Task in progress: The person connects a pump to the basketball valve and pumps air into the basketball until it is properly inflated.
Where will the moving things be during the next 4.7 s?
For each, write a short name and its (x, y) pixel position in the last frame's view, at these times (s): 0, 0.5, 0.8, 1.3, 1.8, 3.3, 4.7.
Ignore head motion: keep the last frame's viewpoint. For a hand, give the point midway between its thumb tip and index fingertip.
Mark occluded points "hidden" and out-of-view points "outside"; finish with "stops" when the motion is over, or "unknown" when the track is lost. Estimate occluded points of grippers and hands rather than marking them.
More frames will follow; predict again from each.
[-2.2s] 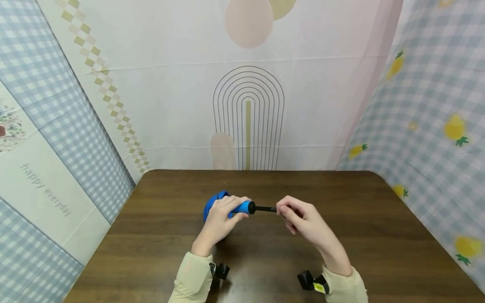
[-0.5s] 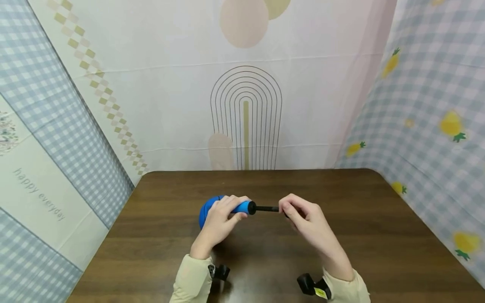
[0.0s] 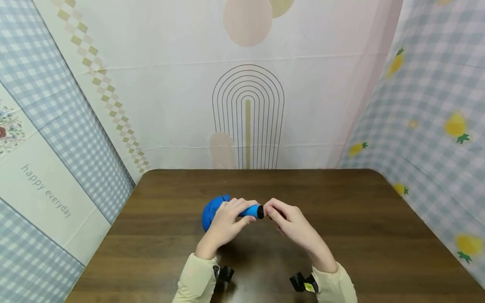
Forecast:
right hand: (267, 212) (276, 208) (266, 212) (275, 206) (272, 209) (267, 203) (264, 201)

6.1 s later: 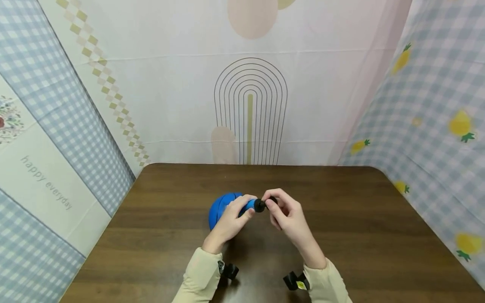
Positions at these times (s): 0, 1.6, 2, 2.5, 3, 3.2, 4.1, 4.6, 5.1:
blue and black hand pump: (251, 205) (234, 193) (242, 204) (239, 202) (248, 201) (251, 198) (243, 208) (256, 214) (257, 204)
deflated blue basketball: (224, 212) (231, 221) (227, 234) (224, 231) (215, 211) (217, 209) (218, 203) (227, 209) (230, 213)
left hand: (260, 204) (243, 193) (253, 206) (249, 204) (258, 200) (259, 199) (256, 211) (270, 217) (266, 205)

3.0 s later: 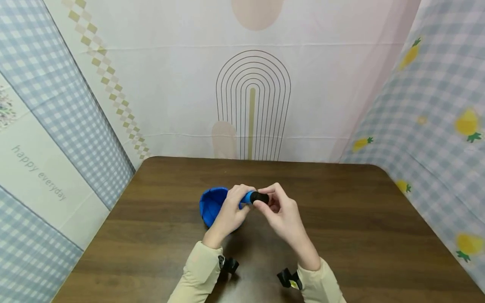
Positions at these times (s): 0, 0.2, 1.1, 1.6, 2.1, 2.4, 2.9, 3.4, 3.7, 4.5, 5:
blue and black hand pump: (249, 198) (252, 195) (244, 204) (256, 211) (259, 201) (242, 198) (251, 198) (254, 199) (246, 194) (247, 191) (251, 191)
deflated blue basketball: (215, 207) (218, 205) (219, 199) (228, 205) (231, 209) (225, 213) stops
left hand: (259, 197) (260, 195) (257, 208) (270, 214) (267, 202) (252, 198) (259, 198) (262, 199) (255, 194) (255, 191) (259, 191)
right hand: (261, 197) (272, 193) (269, 212) (266, 207) (280, 194) (286, 194) (268, 194) (271, 193) (282, 191) (295, 182) (287, 183)

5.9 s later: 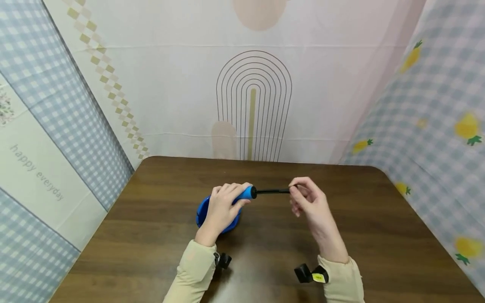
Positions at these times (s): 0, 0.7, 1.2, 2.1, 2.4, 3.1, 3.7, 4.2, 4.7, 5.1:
blue and black hand pump: (246, 194) (249, 198) (247, 196) (252, 198) (257, 200) (259, 198) (262, 200) (256, 199) (249, 193) (254, 197)
left hand: (253, 194) (258, 197) (256, 196) (259, 197) (263, 199) (264, 197) (269, 200) (264, 198) (256, 192) (261, 196)
right hand: (289, 190) (286, 194) (298, 191) (283, 196) (277, 198) (286, 193) (283, 194) (284, 192) (297, 187) (276, 191)

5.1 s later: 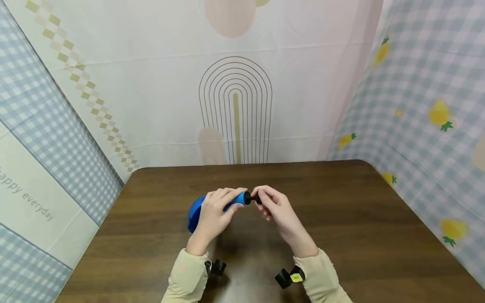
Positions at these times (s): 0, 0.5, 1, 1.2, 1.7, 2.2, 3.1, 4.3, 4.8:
blue and black hand pump: (239, 199) (241, 199) (233, 196) (235, 198) (229, 196) (243, 201) (238, 198) (237, 199) (231, 196)
deflated blue basketball: (202, 215) (204, 216) (197, 215) (198, 215) (193, 214) (203, 205) (197, 205) (195, 211) (193, 213)
right hand: (260, 191) (267, 190) (282, 186) (269, 190) (281, 187) (260, 197) (269, 193) (264, 194) (282, 189)

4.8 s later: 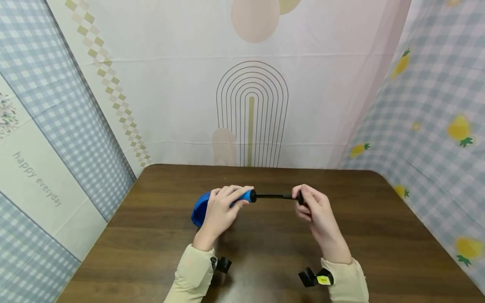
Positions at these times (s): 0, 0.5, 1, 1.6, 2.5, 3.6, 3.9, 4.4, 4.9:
blue and black hand pump: (246, 196) (256, 201) (243, 195) (246, 199) (239, 196) (243, 198) (248, 201) (243, 197) (250, 202)
left hand: (255, 196) (264, 200) (252, 194) (252, 197) (249, 195) (253, 194) (257, 198) (253, 195) (258, 202)
right hand: (297, 193) (275, 198) (295, 189) (282, 192) (284, 191) (276, 195) (265, 200) (275, 195) (280, 198)

